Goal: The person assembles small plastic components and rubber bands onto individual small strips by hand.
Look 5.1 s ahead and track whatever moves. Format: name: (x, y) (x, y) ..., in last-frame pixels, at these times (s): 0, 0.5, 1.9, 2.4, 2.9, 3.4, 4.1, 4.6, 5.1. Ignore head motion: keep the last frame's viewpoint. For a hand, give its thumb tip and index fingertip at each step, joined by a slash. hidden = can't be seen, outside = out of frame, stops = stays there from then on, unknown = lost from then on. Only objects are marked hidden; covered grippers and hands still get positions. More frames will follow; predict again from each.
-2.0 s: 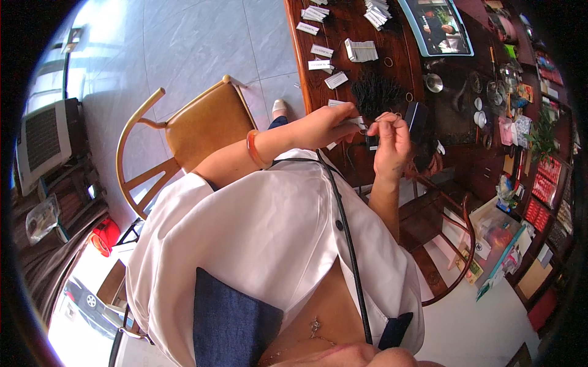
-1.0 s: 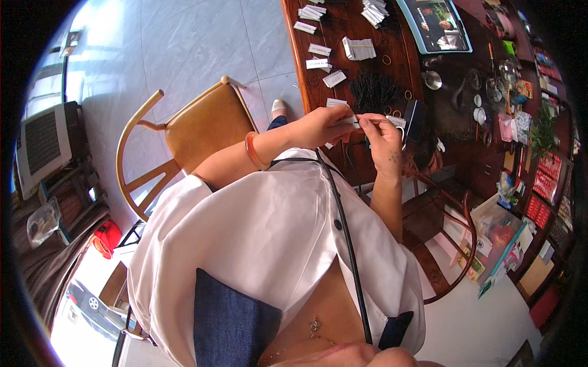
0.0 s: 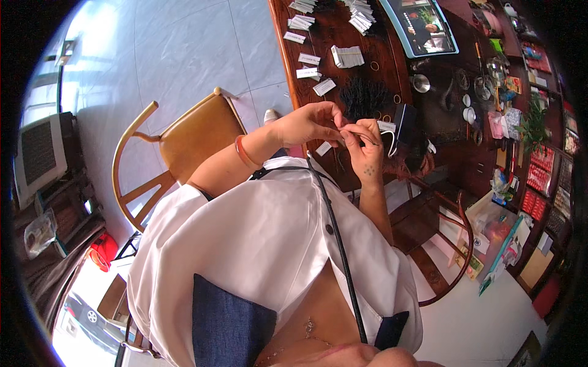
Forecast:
black string with plastic fastener: (356, 134) (339, 129) (349, 126) (364, 122) (364, 125) (366, 128) (358, 128) (356, 130) (353, 130)
left hand: (340, 135)/(341, 126) (340, 124)/(341, 125) (345, 126)/(344, 125) (352, 121)/(355, 123) (354, 124)/(358, 128) (352, 123)/(359, 130) (351, 128)/(355, 127) (351, 130)/(352, 130) (348, 131)/(349, 127)
right hand: (344, 132)/(346, 127) (342, 137)/(346, 130) (351, 130)/(355, 127) (379, 119)/(382, 117) (376, 122)/(377, 119) (373, 126)/(375, 121) (362, 127)/(369, 123) (360, 133)/(364, 128) (355, 133)/(359, 128)

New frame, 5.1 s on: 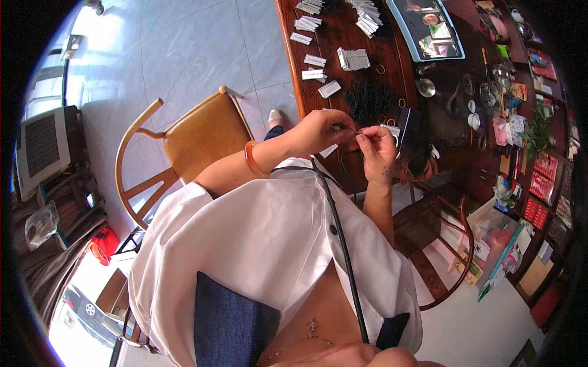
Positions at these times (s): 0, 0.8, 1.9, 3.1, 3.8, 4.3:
white paper tag: (336, 128) (333, 129) hidden hidden hidden (335, 140)
right hand: (358, 136)/(363, 132) (358, 137)/(363, 133) (356, 137)/(361, 133) (353, 133)/(361, 130) (363, 134)/(366, 132) (369, 124)/(373, 121)

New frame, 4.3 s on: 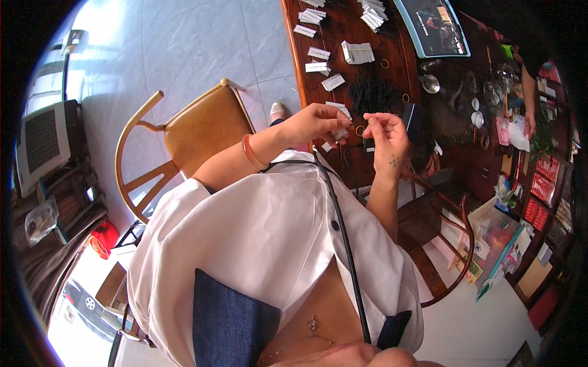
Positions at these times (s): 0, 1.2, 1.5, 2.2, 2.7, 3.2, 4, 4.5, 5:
white paper tag: (339, 134) (346, 121) (348, 119) (346, 124) (346, 120) (345, 116) (321, 72) (323, 71) (324, 62)
black string with plastic fastener: (357, 118) (353, 121) (354, 121) (356, 120) (356, 120) (350, 116) (332, 71) hidden hidden
left hand: (346, 122)/(352, 125) (346, 126)/(346, 119) (344, 126)/(342, 116) (347, 128)/(351, 120) (349, 122)/(351, 123) (339, 123)/(342, 123) (317, 72)/(317, 68) (322, 72)/(325, 65) (321, 70)/(326, 64)
right hand: (373, 118)/(377, 116) (354, 123)/(354, 121) (357, 123)/(357, 121) (367, 113)/(359, 110) (374, 115)/(365, 111) (362, 109)/(352, 106) (342, 70)/(339, 67) (330, 93)/(347, 78) (329, 93)/(344, 75)

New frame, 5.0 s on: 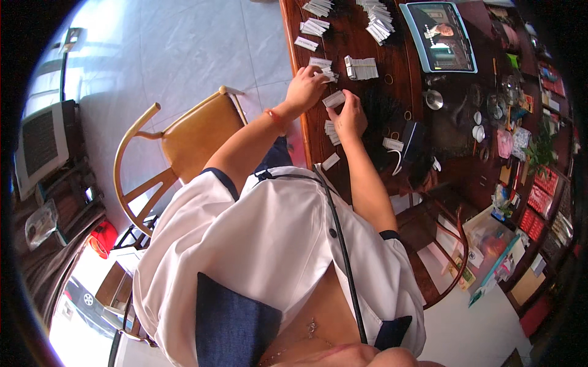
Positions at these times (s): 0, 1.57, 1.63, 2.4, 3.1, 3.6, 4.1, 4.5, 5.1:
white paper tag: (334, 99) (305, 138) (307, 136) (289, 152) (313, 164) (315, 163) (293, 145) (293, 140) (296, 138)
white paper tag: (331, 161) hidden hidden (326, 163) (312, 166) (320, 163) (325, 168) stops
left hand: (323, 86)/(328, 79) (312, 121)/(314, 119) (311, 126)/(312, 126) (292, 138)/(296, 140) (315, 150)/(321, 149) (314, 142)/(325, 142) (293, 126)/(302, 128) (295, 127)/(302, 129) (300, 127)/(305, 128)
right hand: (330, 110)/(346, 91) (308, 144)/(316, 123) (314, 146)/(325, 126) (331, 160)/(337, 151) (321, 162)/(330, 150) (331, 163)/(336, 157) (331, 160)/(335, 156) (334, 143)/(353, 132) (343, 135)/(349, 129)

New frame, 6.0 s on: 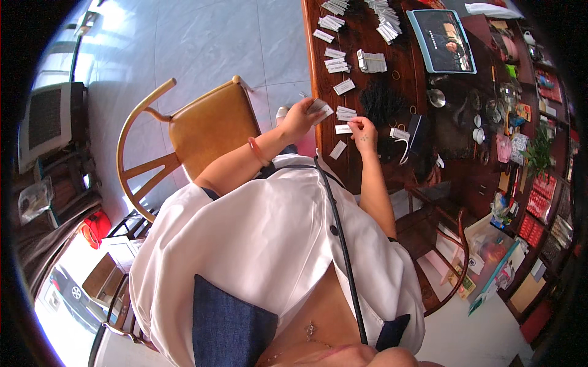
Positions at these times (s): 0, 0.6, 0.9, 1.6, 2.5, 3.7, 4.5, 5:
white paper tag: (317, 108) (326, 111) (328, 107) (325, 118) (313, 107) (319, 101) (335, 106) (335, 106)
white paper tag: (324, 112) (328, 114) (330, 109) (326, 119) (314, 107) (321, 102) (336, 107) (336, 106)
black string with plastic fastener: hidden hidden hidden hidden (370, 112) (336, 112) (348, 118) (346, 115)
left hand: (322, 113)/(321, 109) (332, 116)/(333, 112) (332, 108)/(337, 110) (330, 117)/(332, 118) (321, 109)/(319, 115) (333, 108)/(328, 102) (339, 113)/(340, 115) (336, 111)/(337, 106)
right hand: (349, 122)/(352, 121) (336, 113)/(338, 110) (329, 121)/(340, 101) (322, 133)/(333, 108) (369, 112)/(372, 115) (339, 118)/(343, 111) (343, 113)/(346, 113) (341, 111)/(346, 111)

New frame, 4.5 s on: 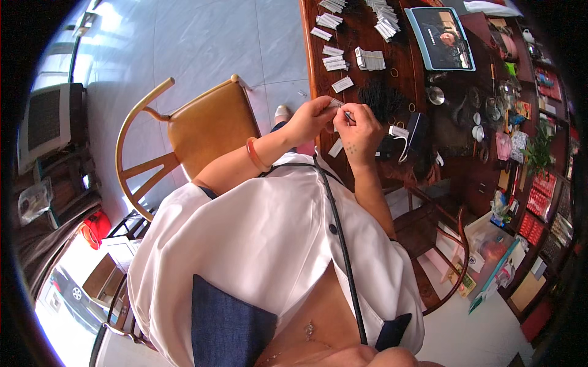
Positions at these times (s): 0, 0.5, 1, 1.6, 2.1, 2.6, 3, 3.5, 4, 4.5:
white paper tag: (334, 104) (335, 103) (334, 103) (333, 102) (333, 106) (342, 109) (338, 110) (340, 120) (338, 121) (344, 122)
white paper tag: (335, 105) (336, 103) (335, 103) (334, 103) (334, 107) (343, 110) (339, 111) (340, 121) (338, 122) (344, 123)
black string with plastic fastener: (347, 116) (345, 112) (345, 112) (339, 101) (343, 105) (348, 106) (348, 111) (349, 116) (343, 118) (351, 117)
left hand: (338, 110)/(339, 113) (335, 109)/(336, 103) (333, 109)/(335, 102) (330, 109)/(336, 96) (331, 112)/(332, 105) (337, 115)/(338, 113) (335, 108)/(340, 111) (335, 114)/(338, 120) (334, 113)/(335, 120) (342, 120)/(341, 122)
right hand: (342, 110)/(346, 110) (341, 108)/(345, 108) (340, 108)/(345, 108) (339, 107)/(343, 106) (351, 104)/(351, 103) (354, 106)/(351, 102) (351, 112)/(348, 107) (352, 115)/(347, 108) (342, 121)/(342, 114) (351, 121)/(352, 117)

